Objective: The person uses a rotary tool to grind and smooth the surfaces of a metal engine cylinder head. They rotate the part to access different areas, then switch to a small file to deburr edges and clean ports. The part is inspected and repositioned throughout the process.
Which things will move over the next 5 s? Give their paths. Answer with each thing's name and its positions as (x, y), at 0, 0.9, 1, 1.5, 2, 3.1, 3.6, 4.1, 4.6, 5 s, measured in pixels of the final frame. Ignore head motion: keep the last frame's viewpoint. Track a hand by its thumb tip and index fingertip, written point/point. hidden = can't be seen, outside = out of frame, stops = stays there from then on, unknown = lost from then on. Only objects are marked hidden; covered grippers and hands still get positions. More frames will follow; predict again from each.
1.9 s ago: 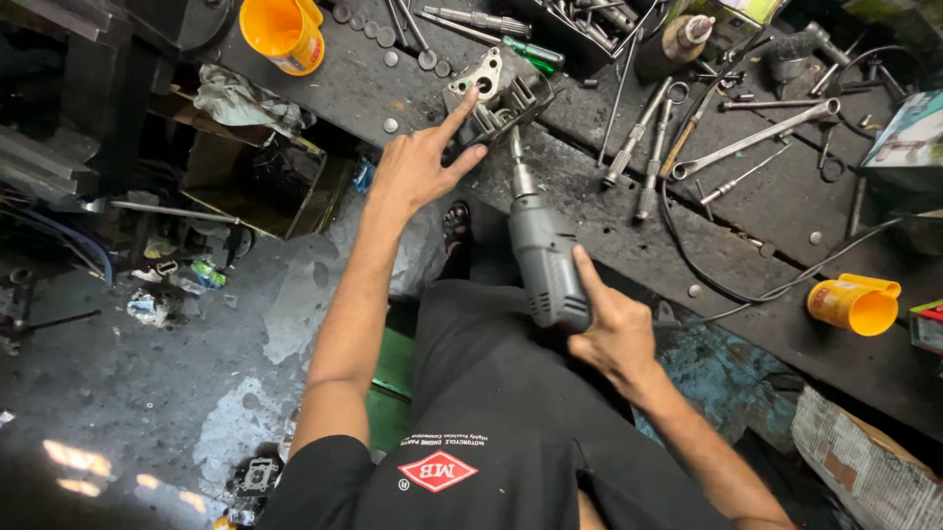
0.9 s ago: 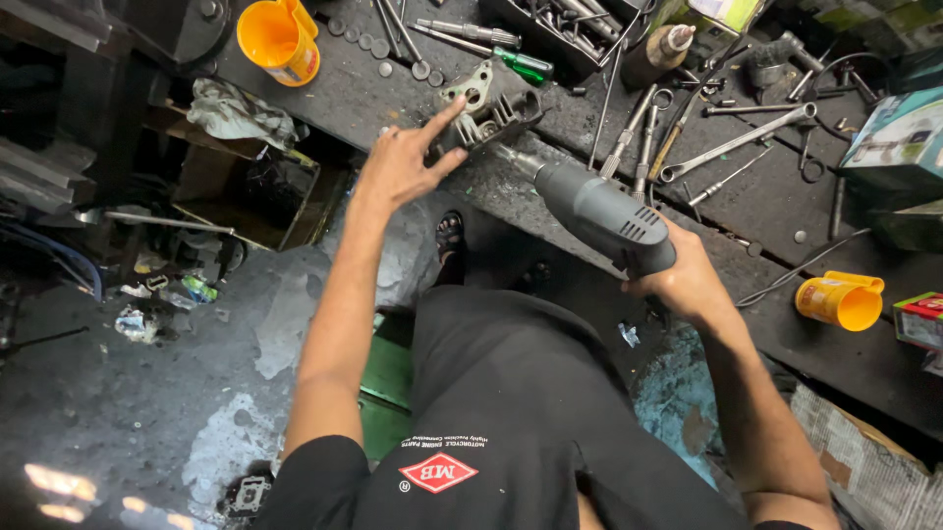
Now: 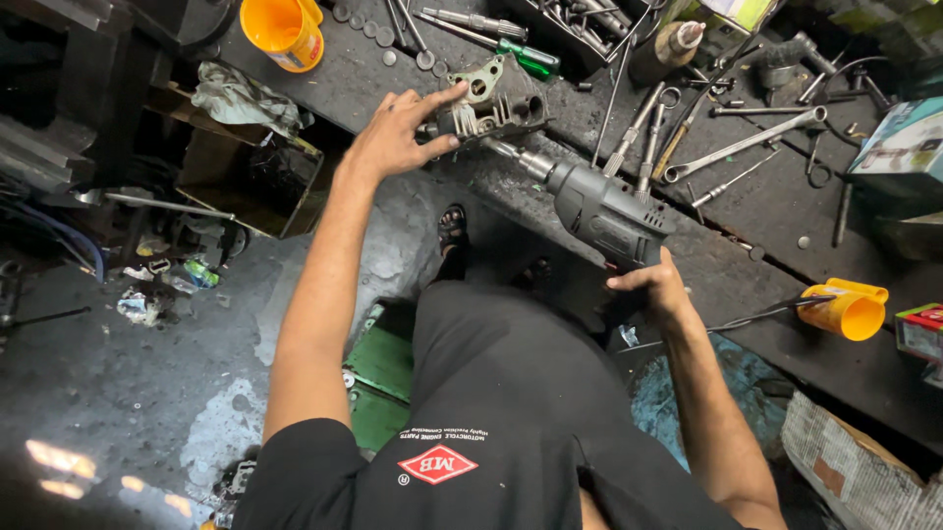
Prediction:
gray electric drill with grinding bit: (601, 213) (593, 228) (574, 229) (594, 232) (599, 231) (593, 233) (592, 234) (580, 247) (650, 266) (684, 295)
left hand: (454, 148)/(463, 84) (451, 144)/(457, 86) (449, 142)/(456, 85) (454, 144)/(459, 85) (454, 145)/(459, 85) (456, 143)/(457, 83) (455, 141)/(457, 81) (454, 143)/(446, 76) (408, 121)/(391, 112) (561, 91)/(597, 72)
right hand: (621, 286)/(611, 250) (607, 297)/(606, 258) (596, 297)/(598, 259) (608, 307)/(607, 259) (604, 300)/(609, 269) (599, 297)/(604, 272) (598, 297)/(608, 269) (588, 309)/(610, 264) (632, 343)/(657, 310) (654, 373)/(675, 346)

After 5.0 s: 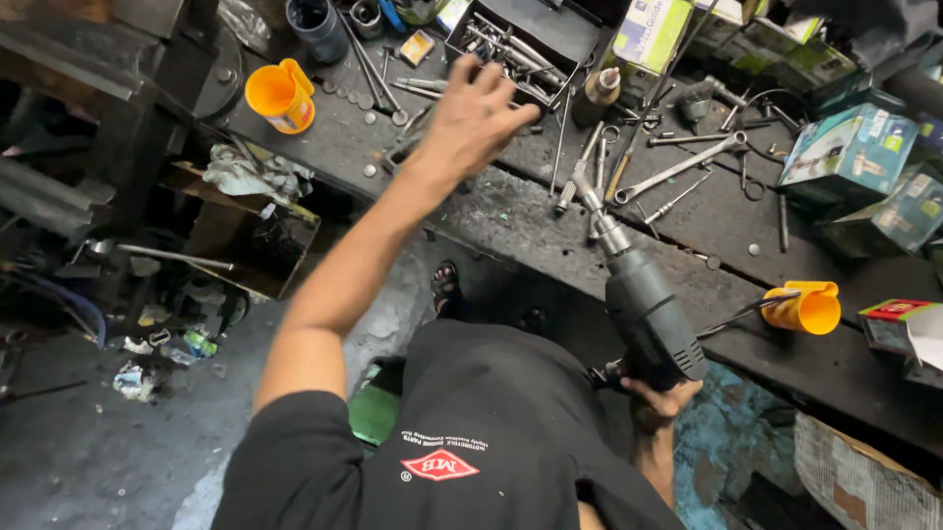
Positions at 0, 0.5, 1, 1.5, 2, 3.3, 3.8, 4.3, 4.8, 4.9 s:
gray electric drill with grinding bit: (645, 302) (628, 298) (569, 264) (572, 194) (498, 250) (529, 284) stops
metal cylinder head with intake pipe: (454, 155) (477, 173) (459, 171) stops
left hand: (506, 128)/(531, 109) (496, 179)/(496, 136) (477, 157)/(480, 130) (473, 140)/(471, 135) stops
right hand: (629, 380)/(645, 352) (623, 374)/(644, 340) (600, 334)/(605, 289) (633, 238)/(616, 199) (544, 325)/(526, 220) (550, 340)/(558, 285) (550, 334)/(559, 284) stops

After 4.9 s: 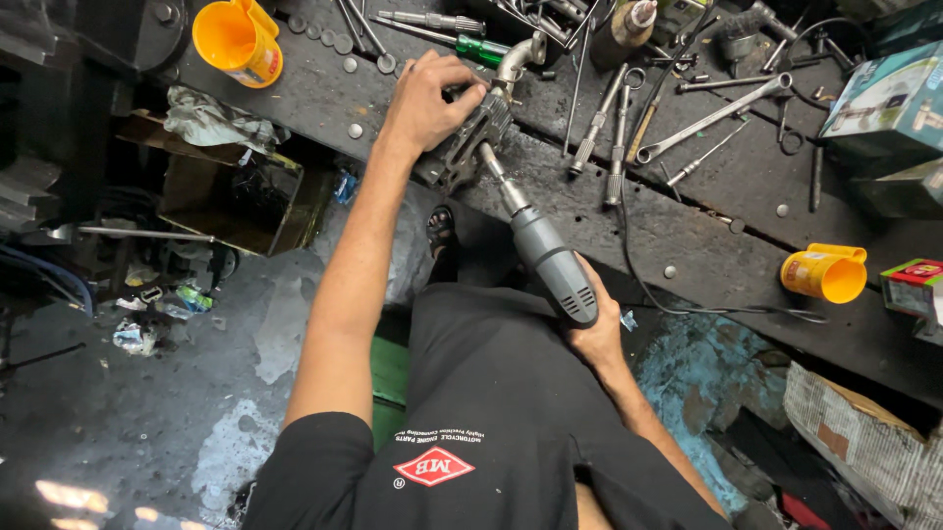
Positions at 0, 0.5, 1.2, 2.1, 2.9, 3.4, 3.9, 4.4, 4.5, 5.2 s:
gray electric drill with grinding bit: (548, 258) (548, 251) (559, 248) (560, 251) (587, 236) (594, 233) (549, 267) (566, 267) (567, 266) (552, 273)
left hand: (482, 91)/(473, 86) (479, 90)/(471, 85) (474, 87)/(469, 83) (471, 87)/(468, 81) (499, 99)/(502, 92) (498, 88)/(494, 84) stops
right hand: (560, 310)/(574, 254) (567, 303)/(576, 247) (582, 298)/(589, 248) (585, 303)/(591, 252) (609, 310)/(612, 273) (625, 309)/(616, 257) (586, 316)/(581, 275) (582, 314)/(598, 271) (578, 313)/(595, 270) (569, 324)/(576, 268)

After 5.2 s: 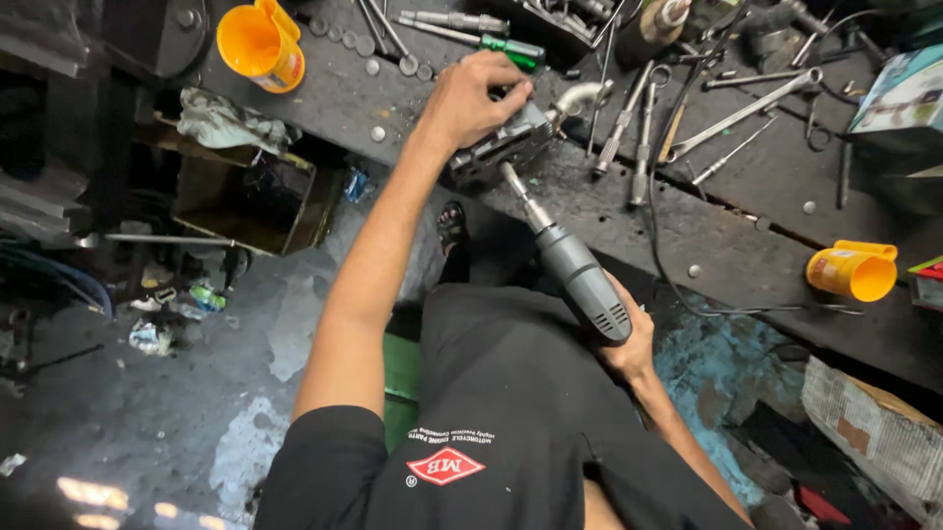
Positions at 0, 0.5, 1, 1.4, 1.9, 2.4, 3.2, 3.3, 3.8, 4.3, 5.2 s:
gray electric drill with grinding bit: (578, 275) (576, 272) (572, 275) (566, 262) (593, 238) (545, 280) (663, 283) (665, 288) (650, 251) (631, 203) (566, 253)
metal cylinder head with intake pipe: (500, 137) (497, 141) (501, 137) (500, 136) (499, 135) (499, 137) (490, 138) (482, 148) (474, 139) (461, 142) (466, 140)
left hand: (525, 91)/(520, 84) (527, 91)/(521, 85) (528, 92)/(522, 88) (527, 87)/(522, 86) (528, 98)/(520, 87) (524, 94)/(516, 87) (591, 83)/(565, 69) (561, 77)/(548, 58) (356, 123)/(372, 100) (333, 103)/(362, 92) (338, 128)/(333, 116)
right hand: (596, 326)/(603, 271) (593, 320)/(605, 268) (589, 327)/(603, 272) (584, 321)/(596, 261) (620, 316)/(612, 274) (572, 347)/(584, 269) (663, 371)/(680, 322) (660, 369)/(679, 323) (671, 338)/(674, 287) (679, 275)/(678, 233) (615, 327)/(617, 240)

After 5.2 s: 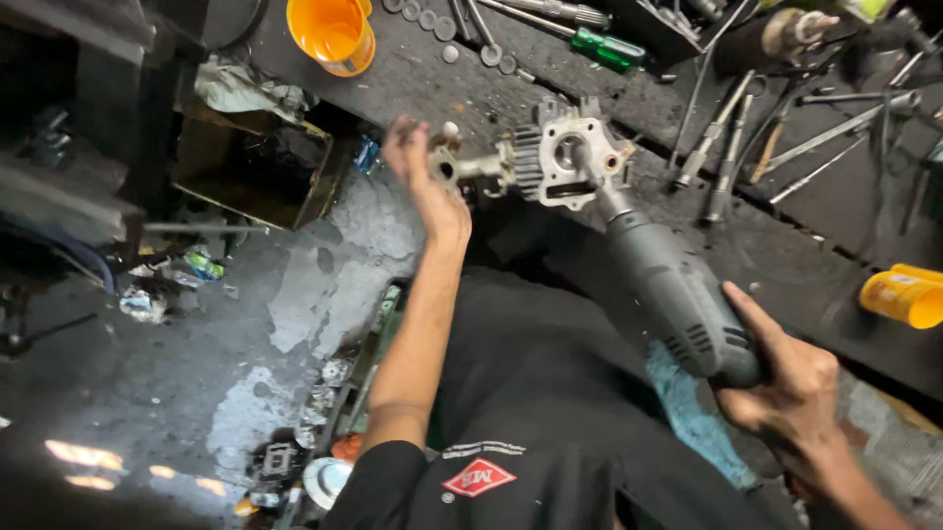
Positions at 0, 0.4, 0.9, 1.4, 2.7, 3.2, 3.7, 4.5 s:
gray electric drill with grinding bit: (670, 290) (791, 356) (763, 366) (665, 324) (663, 333) (675, 331) (661, 340) (668, 339)
metal cylinder head with intake pipe: (563, 156) (571, 147) (569, 148) (564, 132) (564, 142) (569, 147) (577, 152) (577, 158)
left hand: (425, 135)/(413, 117) (518, 116)/(458, 103) (593, 86)/(561, 52) (597, 69)/(571, 28) (585, 76)/(558, 64) (596, 92)/(567, 70) (605, 100)/(576, 72) (604, 90)/(577, 68)
right hand: (719, 371)/(737, 287) (770, 435)/(829, 379) (736, 435)/(787, 390) (660, 388)/(707, 332) (677, 389)/(709, 332) (688, 374)/(724, 332) (655, 384)/(704, 347) (675, 397)/(701, 352)

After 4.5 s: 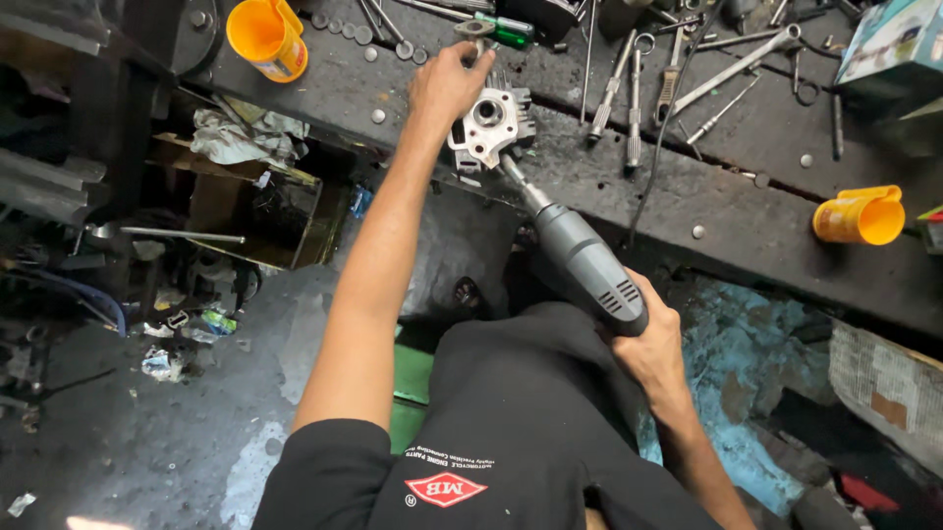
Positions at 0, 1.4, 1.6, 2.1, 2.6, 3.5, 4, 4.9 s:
gray electric drill with grinding bit: (584, 261) (612, 239) (615, 239) (608, 247) (606, 252) (597, 216) (585, 134) (576, 241)
right hand: (602, 320)/(616, 267) (636, 309)/(636, 265) (634, 305)/(645, 257) (622, 298)/(648, 267) (608, 304)/(640, 274) (668, 274)/(634, 178) (696, 149)/(613, 77) (609, 299)/(621, 231)

